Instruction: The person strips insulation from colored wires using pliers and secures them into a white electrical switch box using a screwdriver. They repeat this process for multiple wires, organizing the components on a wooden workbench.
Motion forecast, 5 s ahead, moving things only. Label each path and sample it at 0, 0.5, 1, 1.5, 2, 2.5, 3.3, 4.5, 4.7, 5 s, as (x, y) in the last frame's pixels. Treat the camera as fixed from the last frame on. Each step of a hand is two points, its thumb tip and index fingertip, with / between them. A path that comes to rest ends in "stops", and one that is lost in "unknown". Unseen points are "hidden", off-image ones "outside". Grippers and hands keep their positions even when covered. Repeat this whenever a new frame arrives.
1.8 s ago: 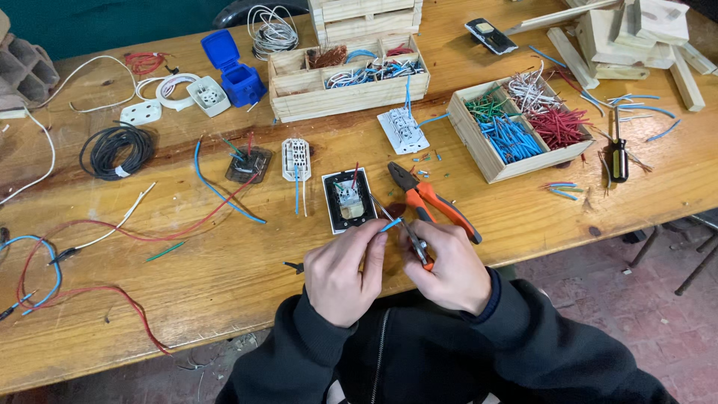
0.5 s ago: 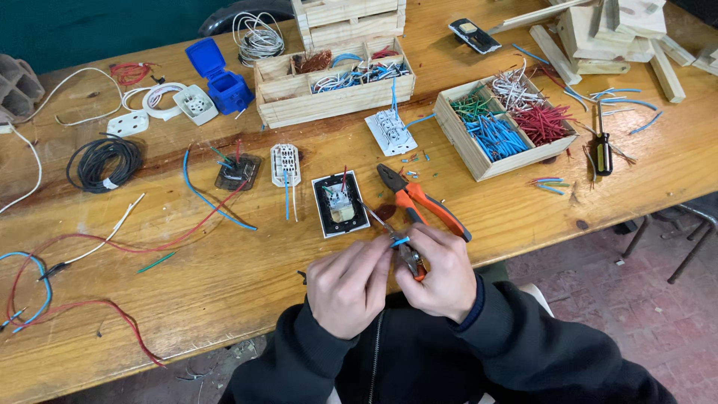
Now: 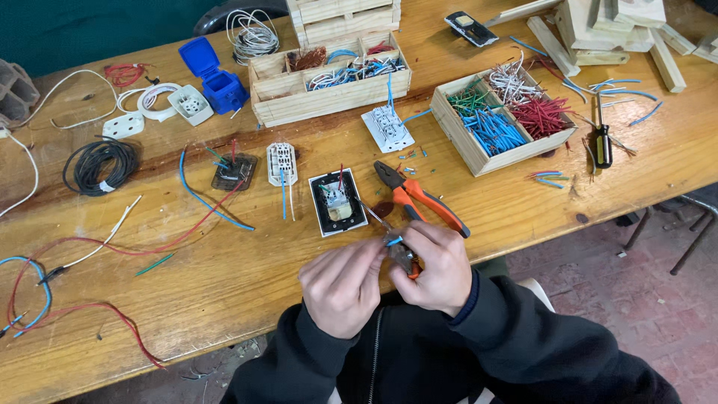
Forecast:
blue wire with black taped splice: (393, 242) (393, 261) (393, 251) (393, 263) (392, 244) (393, 255) (374, 230) (374, 239) (363, 226) (360, 232)
orange-handled pruning shears: (407, 261) (408, 269) (410, 264) (410, 270) (412, 258) (412, 264) (414, 241) (415, 252) (421, 222) (431, 221)
left hand: (374, 249)/(382, 245) (381, 263)/(387, 253) (362, 250)/(380, 247) (380, 268)/(384, 260) (377, 249)/(378, 250) (383, 265)/(393, 257) (364, 236)/(381, 227) (370, 248)/(381, 237) (353, 236)/(367, 210) (377, 240)/(376, 218)
right hand: (401, 257)/(393, 243) (387, 260)/(390, 243) (400, 258)/(393, 239) (397, 258)/(393, 245) (403, 255)/(395, 237) (396, 257)/(392, 242) (394, 249)/(398, 258) (392, 258)/(404, 275) (404, 233)/(397, 241) (417, 211)/(406, 220)

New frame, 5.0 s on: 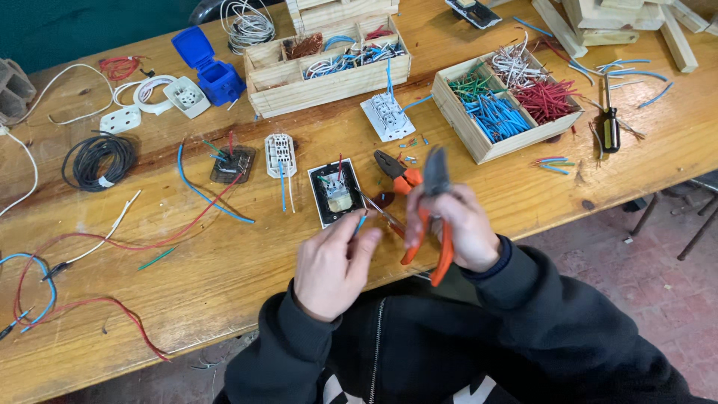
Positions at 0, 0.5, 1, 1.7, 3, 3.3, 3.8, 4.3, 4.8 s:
blue wire with black taped splice: (360, 223) (377, 228) (365, 227) (370, 221) (264, 278) (279, 274) (271, 281) (270, 285) (266, 283)
orange-handled pruning shears: (433, 211) (442, 207) (456, 175) (454, 171) hidden (424, 177) stops
orange and gray combination pliers: (405, 177) (405, 177) (405, 177) (405, 177) (417, 197) (428, 221) (411, 221) (404, 219) (404, 223)
left hand: (378, 231)/(377, 209) (412, 261)/(391, 199) (395, 241)/(368, 192) (366, 226)/(370, 219) (349, 225)/(360, 216) (354, 242)/(376, 233) (364, 244)/(373, 233) (364, 242)/(370, 233) (358, 240)/(365, 232)
right hand: (419, 201)/(408, 210) (436, 183)/(424, 192) (435, 186)/(436, 169) (444, 180)/(463, 169) (438, 217)/(421, 194) (474, 205)/(442, 185) (463, 199)/(437, 190) (444, 200)/(432, 193) (446, 210)/(430, 195)

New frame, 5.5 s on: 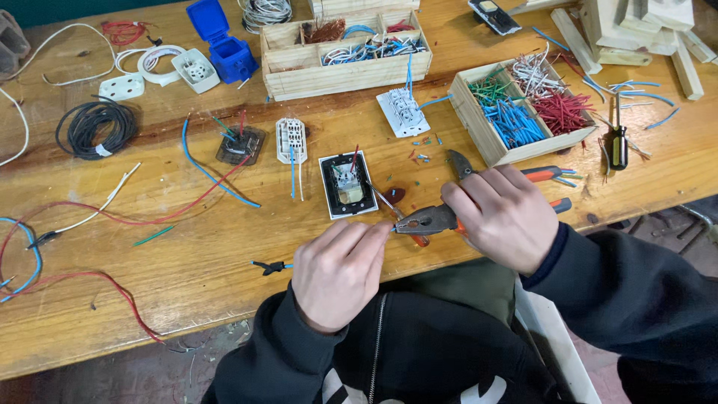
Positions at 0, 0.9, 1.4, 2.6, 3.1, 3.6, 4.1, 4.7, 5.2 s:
blue wire with black taped splice: (283, 266) (290, 250) (285, 255) (280, 277) (279, 276) (380, 226) (377, 227) (383, 229) (385, 235)
orange and gray combination pliers: (469, 215) (472, 218) (474, 218) (471, 219) (471, 220) (468, 218) (471, 212) (459, 205) (448, 227)
right hand: (465, 202)/(451, 193) (470, 201)/(456, 192) (460, 194)/(460, 196) (462, 196)/(453, 197) (455, 199)/(456, 199) (472, 211)/(449, 196) (478, 209)/(454, 189) (453, 195)/(436, 172) (431, 230)/(417, 199)

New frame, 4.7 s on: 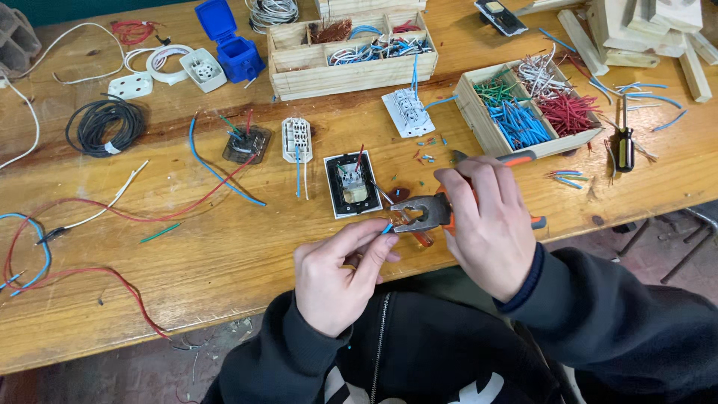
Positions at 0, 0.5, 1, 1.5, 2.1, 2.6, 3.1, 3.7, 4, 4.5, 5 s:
blue wire with black taped splice: (387, 229) (389, 235) (388, 234) (386, 233) (388, 234) (361, 248) (362, 255) (365, 250) (365, 252) (367, 248) (391, 236)
orange and gray combination pliers: (462, 206) (451, 228) (452, 233) (457, 224) (453, 232) (456, 230) (473, 210) (475, 204) (476, 205) (476, 212) (474, 214)
left hand: (391, 236)/(391, 226) (391, 243)/(394, 236) (395, 243)/(390, 235) (391, 238)/(387, 230) (390, 237)/(390, 234) (390, 233)/(387, 229) (389, 237)/(388, 236) (386, 242)/(389, 240) (386, 243)/(391, 241) (385, 242)/(388, 240) (381, 235)/(391, 232)
right hand: (457, 196)/(440, 174) (435, 231)/(421, 200) (439, 233)/(419, 210) (439, 226)/(428, 200) (441, 233)/(426, 210) (439, 232)/(426, 208) (471, 202)/(447, 185) (464, 180)/(448, 183) (460, 183)/(445, 188) (460, 188)/(455, 198) (465, 191)/(457, 199)

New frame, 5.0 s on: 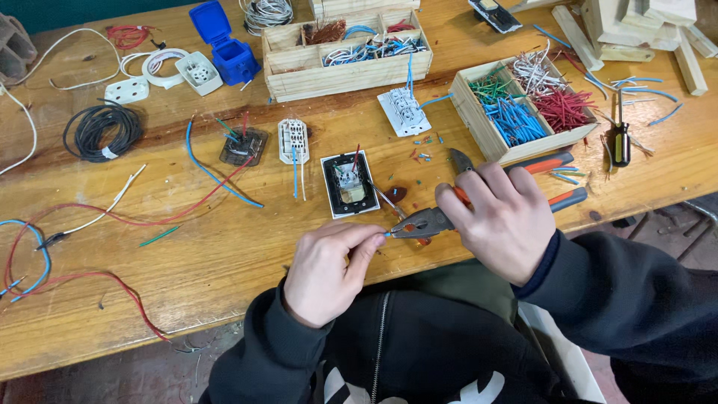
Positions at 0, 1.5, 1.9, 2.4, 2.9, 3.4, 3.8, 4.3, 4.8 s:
blue wire with black taped splice: (387, 235) (282, 251) (285, 264) (286, 263) (281, 246) (286, 259) (286, 272) (286, 220) (281, 231)
orange and gray combination pliers: (469, 211) (469, 212) (470, 213) (470, 214) (467, 215) (467, 211) (466, 213) (456, 227) (459, 226)
left hand: (377, 234)/(387, 231) (383, 231)/(395, 227) (376, 236)/(385, 233) (377, 229)/(384, 228) (378, 228)/(384, 227) (383, 230)/(390, 229) (377, 231)/(381, 224) (365, 225)/(376, 225) (368, 230)/(377, 230)
right hand: (460, 188)/(452, 196) (461, 192)/(453, 200) (456, 195)/(451, 201) (458, 200)/(452, 202) (466, 206)/(452, 211) (463, 205)/(442, 190) (454, 205)/(447, 195) (452, 223)/(453, 225) (457, 216)/(454, 223)

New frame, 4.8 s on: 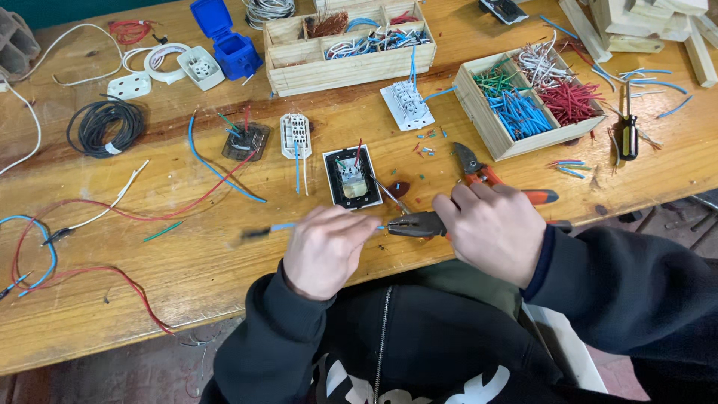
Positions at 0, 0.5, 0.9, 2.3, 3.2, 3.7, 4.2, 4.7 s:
blue wire with black taped splice: (283, 227) (286, 241) (287, 241) (379, 224) (290, 216) (372, 222) stops
right hand: (460, 211)/(457, 218) (462, 215)/(454, 208) (447, 199)/(449, 199) (453, 202)/(455, 206) (455, 202)/(455, 212) (465, 208)/(461, 211) (451, 199)/(446, 192) (449, 201)/(450, 208)

